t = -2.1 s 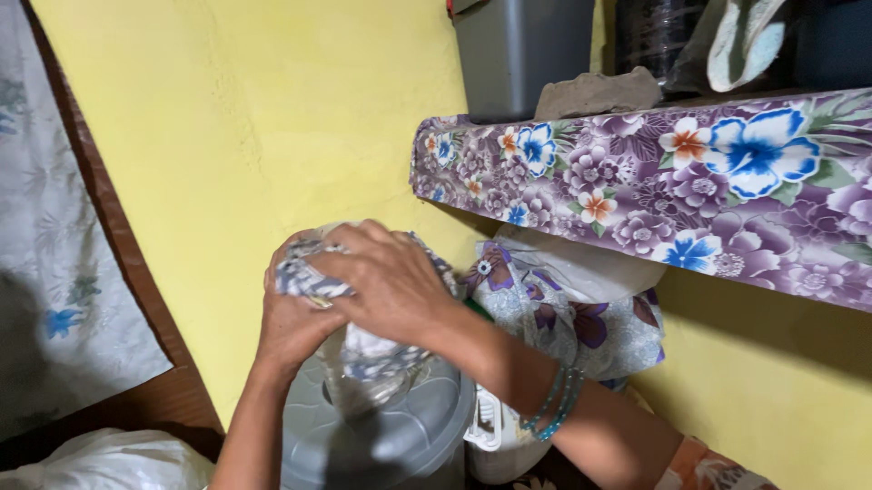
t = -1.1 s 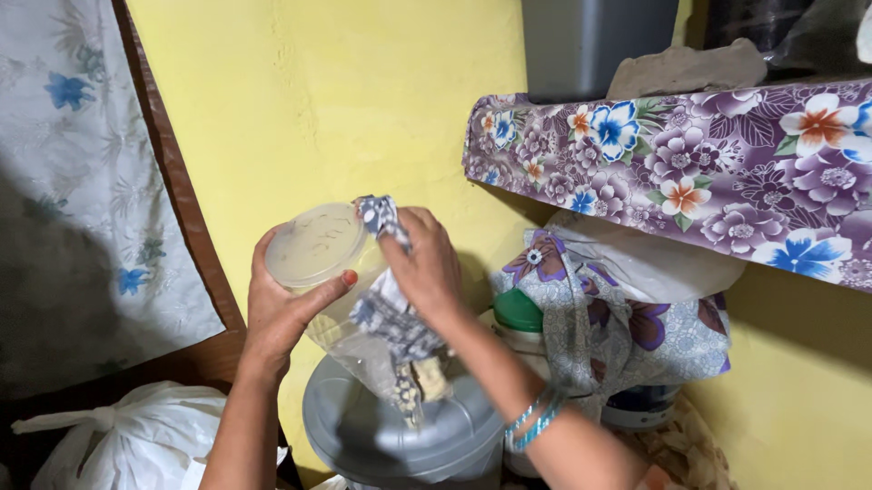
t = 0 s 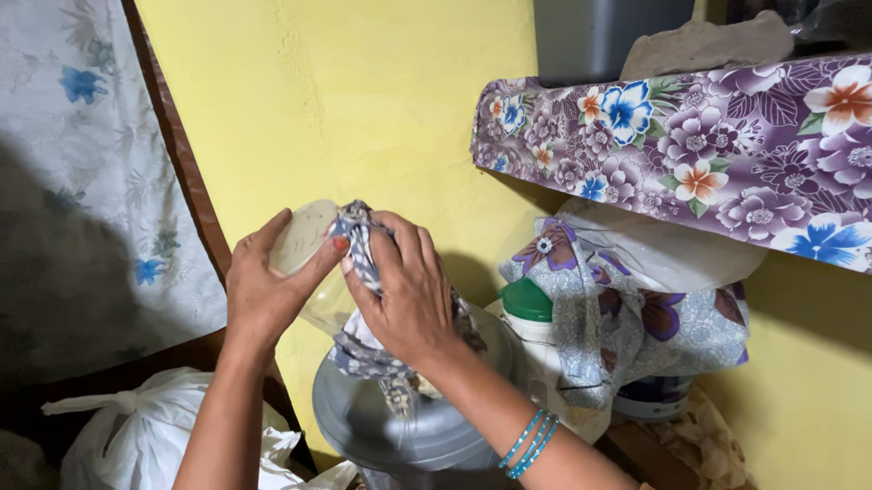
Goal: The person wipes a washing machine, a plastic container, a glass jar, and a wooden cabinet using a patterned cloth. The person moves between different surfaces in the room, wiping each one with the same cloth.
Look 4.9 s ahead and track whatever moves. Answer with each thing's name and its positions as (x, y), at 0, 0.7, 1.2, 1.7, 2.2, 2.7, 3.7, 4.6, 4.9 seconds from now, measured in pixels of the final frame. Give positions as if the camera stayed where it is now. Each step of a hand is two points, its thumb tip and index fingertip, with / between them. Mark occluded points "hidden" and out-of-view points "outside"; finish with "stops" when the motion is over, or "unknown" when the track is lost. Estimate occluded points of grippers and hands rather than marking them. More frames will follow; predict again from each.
clear plastic jar with lid: (347, 299) (320, 302) (318, 304) (322, 302) (350, 295) (357, 294) (366, 336) (357, 325) (347, 325)
blue and white patterned cloth: (371, 320) (355, 326) (358, 316) (353, 332) (389, 365) (396, 356) (350, 354) (419, 344) (376, 368)
left hand: (344, 248)/(283, 219) (319, 270)/(278, 235) (308, 269)/(263, 242) (315, 253)/(262, 237) (310, 253)/(255, 243) (322, 254)/(273, 232) (316, 279)/(283, 246) (292, 284)/(259, 251) (306, 279)/(267, 249)
right hand: (353, 267)/(370, 227) (341, 292)/(347, 254) (340, 284)/(349, 251) (338, 302)/(361, 244) (380, 329)/(402, 277) (405, 327)/(421, 290) (325, 286)/(333, 256) (405, 279)/(415, 261) (364, 316)/(362, 272)

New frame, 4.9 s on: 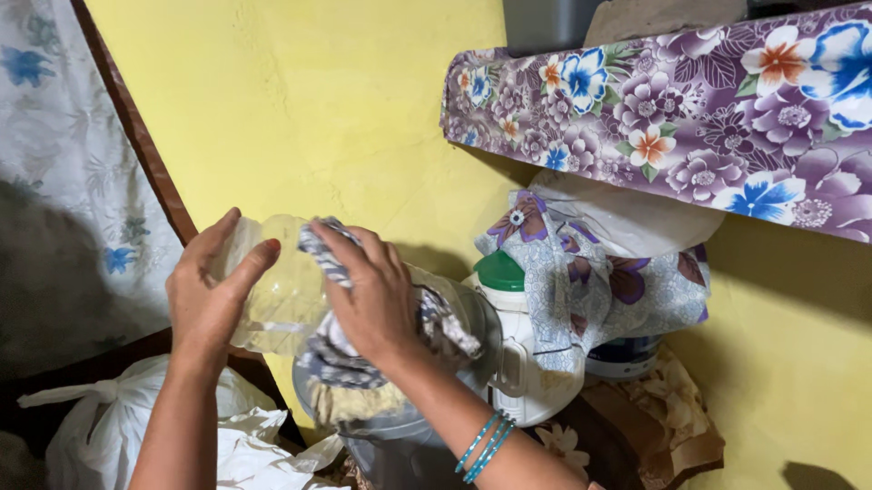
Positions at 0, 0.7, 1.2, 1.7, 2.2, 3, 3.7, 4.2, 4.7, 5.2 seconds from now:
clear plastic jar with lid: (320, 297) (353, 283) (361, 290) (369, 292) (367, 304) (371, 306) (393, 342) (397, 359) (365, 280) (343, 284)
blue and white patterned cloth: (352, 340) (400, 319) (426, 334) (420, 338) (414, 337) (418, 331) (447, 346) (456, 389) (405, 316) (370, 342)
left hand: (271, 249)/(232, 217) (328, 248)/(303, 190) (320, 234)/(250, 229) (335, 216)/(268, 182) (332, 249)/(325, 202) (330, 254)/(329, 208) (329, 267)/(336, 239) (372, 262)/(364, 234) (349, 219)/(248, 198) (329, 229)/(261, 215)
right hand: (338, 286)/(335, 240) (368, 237)/(365, 190) (409, 250)/(412, 223) (402, 241)/(396, 206) (381, 244)/(366, 203) (371, 220)/(373, 197) (387, 282)/(414, 222) (386, 353)/(425, 232) (346, 277)/(390, 163) (347, 284)/(348, 214)

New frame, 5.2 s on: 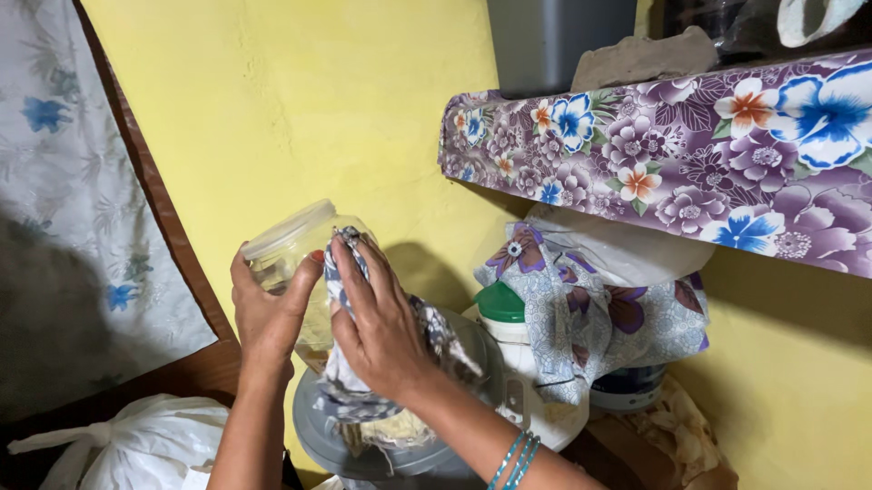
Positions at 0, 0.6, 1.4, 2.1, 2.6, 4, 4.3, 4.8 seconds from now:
clear plastic jar with lid: (334, 310) (322, 320) (289, 309) (303, 300) (316, 301) (278, 324) (277, 327) (265, 329)
blue and white patterned cloth: (365, 365) (382, 366) (349, 367) (380, 393) (368, 338) (345, 406) (349, 418) (298, 387)
left hand: (321, 257)/(251, 245) (294, 257)/(223, 253) (290, 282)/(170, 303) (302, 279)/(183, 271) (322, 284)/(206, 270) (291, 303)/(154, 320) (281, 313)/(164, 328) (273, 334)/(158, 331)
right hand: (340, 309)/(341, 240) (378, 279)/(382, 246) (329, 313)/(341, 258) (365, 344)/(364, 289) (353, 249)/(356, 211) (321, 350)/(322, 297) (327, 369)/(317, 317) (254, 337)/(251, 296)

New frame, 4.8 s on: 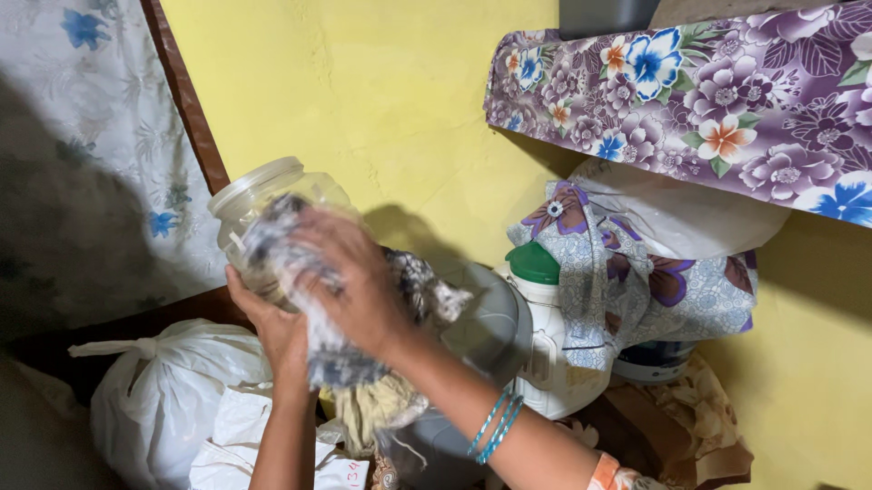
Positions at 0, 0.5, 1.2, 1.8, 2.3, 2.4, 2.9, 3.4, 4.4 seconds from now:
clear plastic jar with lid: (316, 272) (319, 285) (303, 287) (289, 287) (295, 292) (296, 297) (360, 303) (341, 266) (367, 232)
blue and white patterned cloth: (343, 327) (357, 285) (366, 329) (395, 355) (393, 357) (389, 359) (421, 312) (442, 334) (396, 341)
left hand: (322, 278)/(222, 265) (320, 286)/(230, 270) (304, 285)/(216, 276) (285, 271)/(198, 282) (278, 293)/(206, 276) (277, 282)/(204, 283) (331, 287)/(328, 264) (323, 253)/(292, 240) (393, 258)/(319, 244)
right hand: (306, 276)/(304, 237) (347, 194)/(344, 165) (350, 266)/(336, 221) (383, 326)/(378, 284) (384, 281)/(381, 260) (374, 279)/(369, 261) (408, 218)/(406, 193) (425, 271)/(419, 276) (407, 300)/(425, 263)

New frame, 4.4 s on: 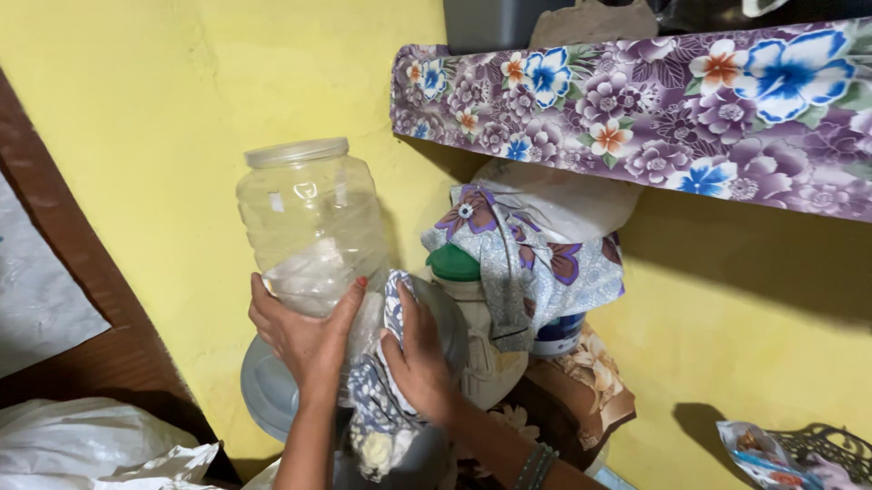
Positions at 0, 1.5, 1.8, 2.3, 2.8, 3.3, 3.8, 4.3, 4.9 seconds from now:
clear plastic jar with lid: (322, 259) (355, 160) (430, 141) (483, 86) (481, 80) (486, 84) (475, 83) (491, 63) (506, 63)
blue and white patterned cloth: (381, 388) (495, 247) (590, 235) (689, 86) (752, 125) (662, 118) (672, 120) (635, 105) (631, 102)
left hand: (363, 287)/(251, 282) (418, 223)/(329, 228) (489, 200)/(402, 206) (532, 152)/(439, 150) (520, 140)/(433, 136) (521, 140)/(451, 141) (514, 135)/(453, 134) (539, 117)/(455, 122) (555, 116)/(479, 118)
right hand: (385, 335)/(402, 288) (484, 205)/(458, 155) (586, 168)/(576, 108) (726, 59)/(694, 25) (730, 56)/(792, 34) (648, 61)/(658, 43) (671, 47)/(683, 48) (637, 47)/(637, 44) (622, 52)/(637, 51)

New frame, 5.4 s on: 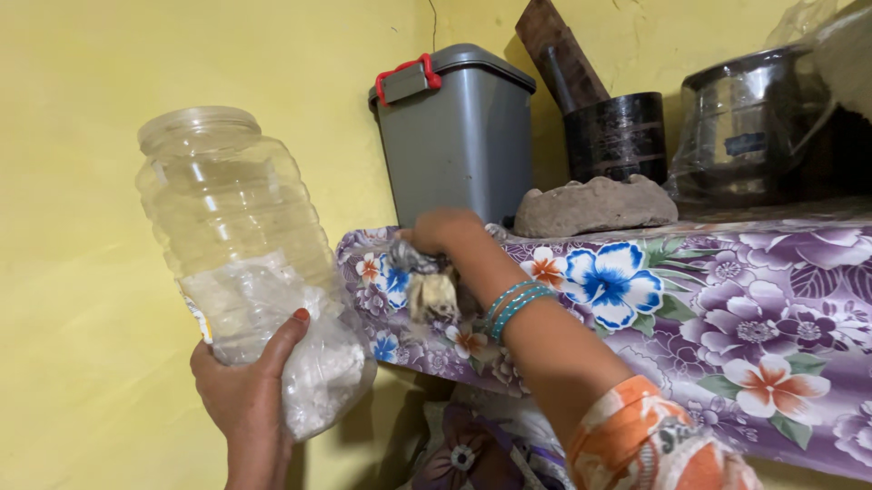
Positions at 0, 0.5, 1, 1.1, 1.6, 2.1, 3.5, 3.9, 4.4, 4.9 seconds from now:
clear plastic jar with lid: (251, 269) (245, 273) (233, 267) (233, 270) (226, 260) (224, 252) (268, 247) (297, 242) (250, 183) (371, 111)
blue and white patterned cloth: (425, 275) (410, 268) (393, 282) (376, 271) (379, 295) (413, 286) (602, 375) (820, 359) (477, 309) (513, 291)
left hand: (303, 318)/(235, 321) (291, 322)/(219, 326) (277, 317)/(203, 318) (278, 320)/(208, 324) (271, 310)/(202, 315) (280, 309)/(200, 321) (325, 327)/(249, 298) (357, 325)/(263, 304) (336, 265)/(204, 274) (431, 181)/(328, 191)
right hand: (406, 230)/(423, 226) (383, 231)/(396, 225) (360, 268)/(356, 240) (348, 254)/(342, 223) (364, 276)/(335, 265) (374, 322)/(369, 319) (659, 382)/(596, 378) (754, 257)/(723, 254) (474, 238)/(453, 201) (488, 228)/(495, 172)

